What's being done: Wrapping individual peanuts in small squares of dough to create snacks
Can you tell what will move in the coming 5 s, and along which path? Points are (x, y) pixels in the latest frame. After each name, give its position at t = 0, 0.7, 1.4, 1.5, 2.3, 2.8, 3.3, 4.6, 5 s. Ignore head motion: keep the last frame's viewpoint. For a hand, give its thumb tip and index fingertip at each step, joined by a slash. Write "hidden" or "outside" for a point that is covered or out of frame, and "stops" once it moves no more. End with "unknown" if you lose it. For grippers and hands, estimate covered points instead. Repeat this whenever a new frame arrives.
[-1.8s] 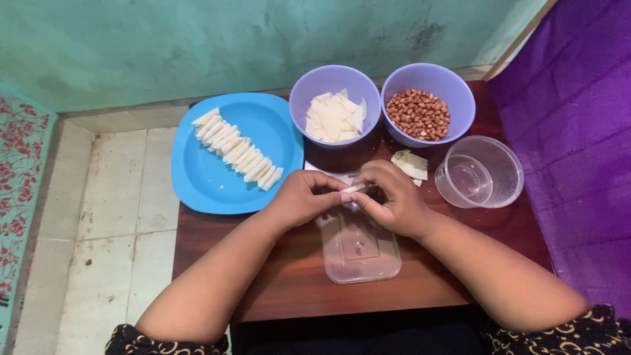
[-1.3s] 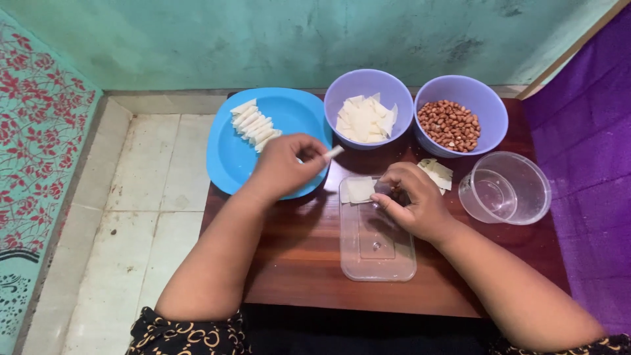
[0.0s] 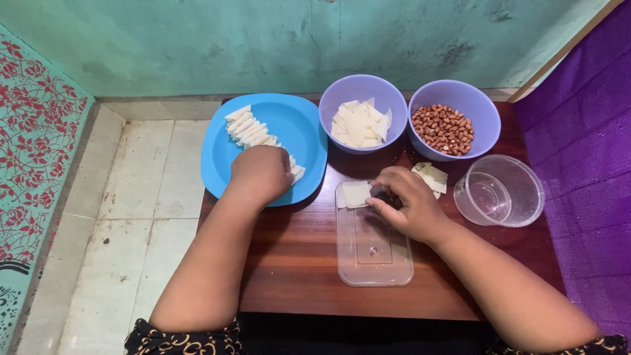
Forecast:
small white dough square: (357, 194) (357, 194) (357, 194) (357, 194) (357, 194) (357, 194) (362, 193) (376, 199) (374, 196)
left hand: (286, 174)/(283, 172) (289, 178)/(288, 179) (286, 175)/(285, 176) (289, 178)/(286, 180) (285, 176)/(285, 178) (287, 168)/(286, 167) (354, 207)/(355, 202) (367, 217)/(375, 211) (370, 202)/(369, 195)
right hand: (369, 199)/(373, 184) (369, 204)/(370, 194) (368, 205)/(371, 194) (368, 205)/(370, 194) (370, 207)/(371, 196) (370, 206)/(370, 195) (372, 206)/(372, 200) (388, 199)/(384, 168) (387, 198)/(386, 199)

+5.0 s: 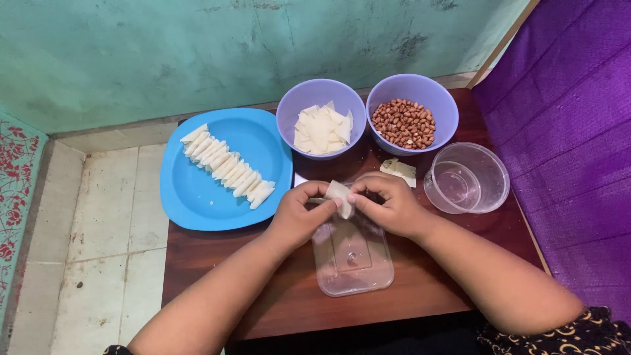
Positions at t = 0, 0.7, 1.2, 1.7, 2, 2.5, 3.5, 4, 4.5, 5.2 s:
left hand: (336, 205)/(335, 198) (329, 195)/(334, 183) (330, 194)/(334, 191) (329, 194)/(332, 187) (327, 194)/(330, 188) (335, 198)/(339, 196) (335, 199)/(338, 185) (340, 212)/(340, 187) (340, 215)/(338, 191) (336, 209)/(338, 197)
right hand: (352, 198)/(352, 199) (369, 187)/(366, 185) (362, 204)/(360, 198) (353, 206)/(351, 201) (351, 204)/(357, 199) (344, 211)/(345, 204) (342, 210)/(339, 203) (345, 210)/(347, 204) stops

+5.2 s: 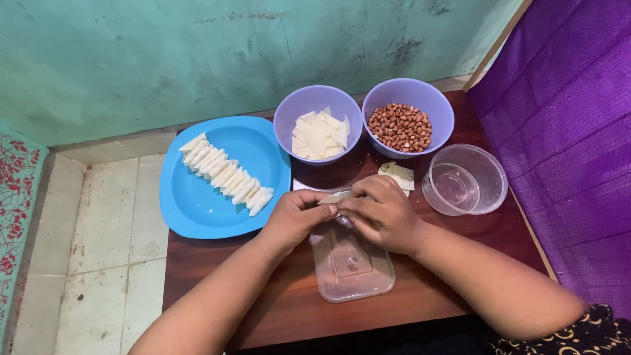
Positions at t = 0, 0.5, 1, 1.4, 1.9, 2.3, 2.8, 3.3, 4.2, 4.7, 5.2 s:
left hand: (334, 212)/(336, 201) (338, 213)/(342, 200) (333, 210)/(336, 200) (335, 213)/(339, 203) (333, 203)/(337, 198) (329, 198)/(336, 196) (336, 205)/(337, 195) (333, 202)/(332, 193) (333, 204)/(337, 194) stops
right hand: (344, 209)/(344, 205) (347, 205)/(349, 190) (350, 212)/(348, 200) (345, 209)/(343, 201) (344, 211)/(346, 203) (347, 206)/(349, 200) (344, 206)/(346, 201) (344, 204)/(346, 184) (347, 204)/(347, 184) (346, 206)/(347, 182) (344, 206)/(347, 175)

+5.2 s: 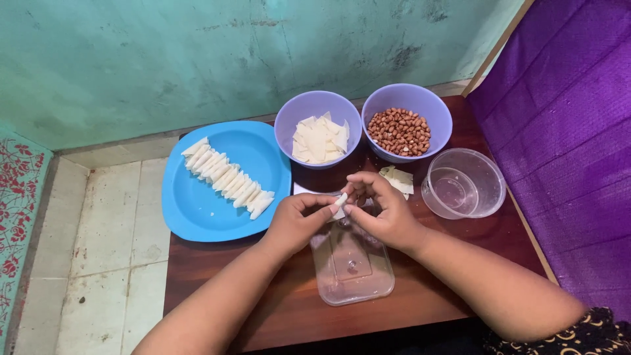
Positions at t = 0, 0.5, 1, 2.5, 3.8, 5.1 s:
small white dough square: (339, 203) (340, 202) (342, 202) (337, 202) (262, 203) (261, 210)
left hand: (334, 211)/(337, 203) (336, 210)/(335, 200) (338, 214)/(335, 205) (338, 213)/(335, 201) (251, 200)/(254, 197) (328, 228)/(323, 214)
right hand: (345, 210)/(347, 178) (344, 208)/(346, 179) (340, 211)/(343, 180) (345, 212)/(349, 178) (340, 215)/(339, 184) (343, 212)/(346, 205)

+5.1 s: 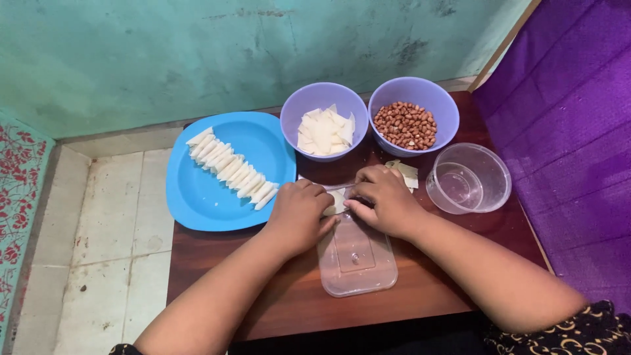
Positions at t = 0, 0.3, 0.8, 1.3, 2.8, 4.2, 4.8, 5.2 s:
small white dough square: (336, 201) (338, 199) (344, 191) (346, 188) (334, 191) (342, 191) stops
left hand: (334, 219)/(329, 205) (332, 210)/(326, 210) (337, 193)/(332, 178) (353, 216)/(344, 186) (332, 193)/(336, 180) (345, 201)/(343, 184) (341, 204)/(343, 188) (338, 199)/(342, 192)
right hand: (349, 204)/(353, 197) (352, 204)/(351, 196) (354, 195)/(360, 196) (346, 207)/(346, 196) (370, 192)/(369, 186) (353, 205)/(353, 200) (351, 205)/(349, 196) (351, 204)/(349, 197)

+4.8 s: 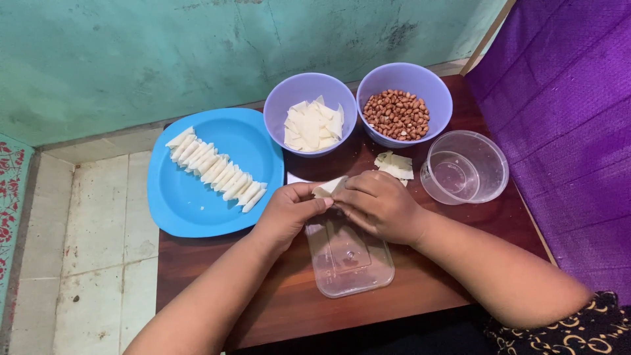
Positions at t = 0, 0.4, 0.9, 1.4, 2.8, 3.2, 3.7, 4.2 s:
left hand: (329, 203)/(331, 184) (326, 196)/(330, 189) (333, 202)/(332, 187) (327, 201)/(331, 191) (337, 216)/(335, 200) (328, 203)/(332, 197) (328, 203)/(336, 199) (333, 208)/(335, 197)

